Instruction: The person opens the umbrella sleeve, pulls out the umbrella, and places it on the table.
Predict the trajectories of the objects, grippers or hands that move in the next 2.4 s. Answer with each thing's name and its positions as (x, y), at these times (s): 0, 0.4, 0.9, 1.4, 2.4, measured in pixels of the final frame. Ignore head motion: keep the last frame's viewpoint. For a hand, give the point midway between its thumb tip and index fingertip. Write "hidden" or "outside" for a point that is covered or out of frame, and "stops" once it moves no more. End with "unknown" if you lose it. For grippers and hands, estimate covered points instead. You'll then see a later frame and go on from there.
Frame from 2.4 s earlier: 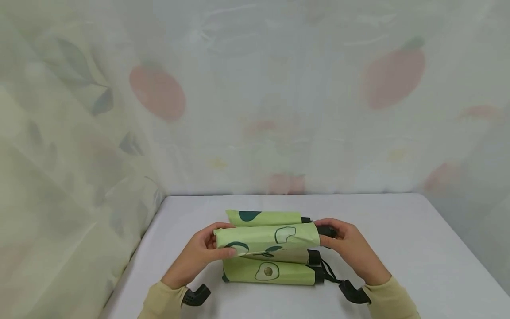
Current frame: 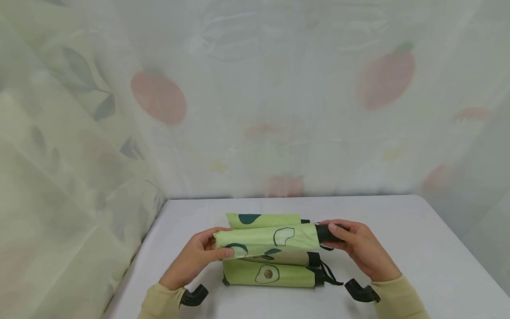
left hand: (226, 242) (226, 245) (224, 242) (222, 234) (220, 233)

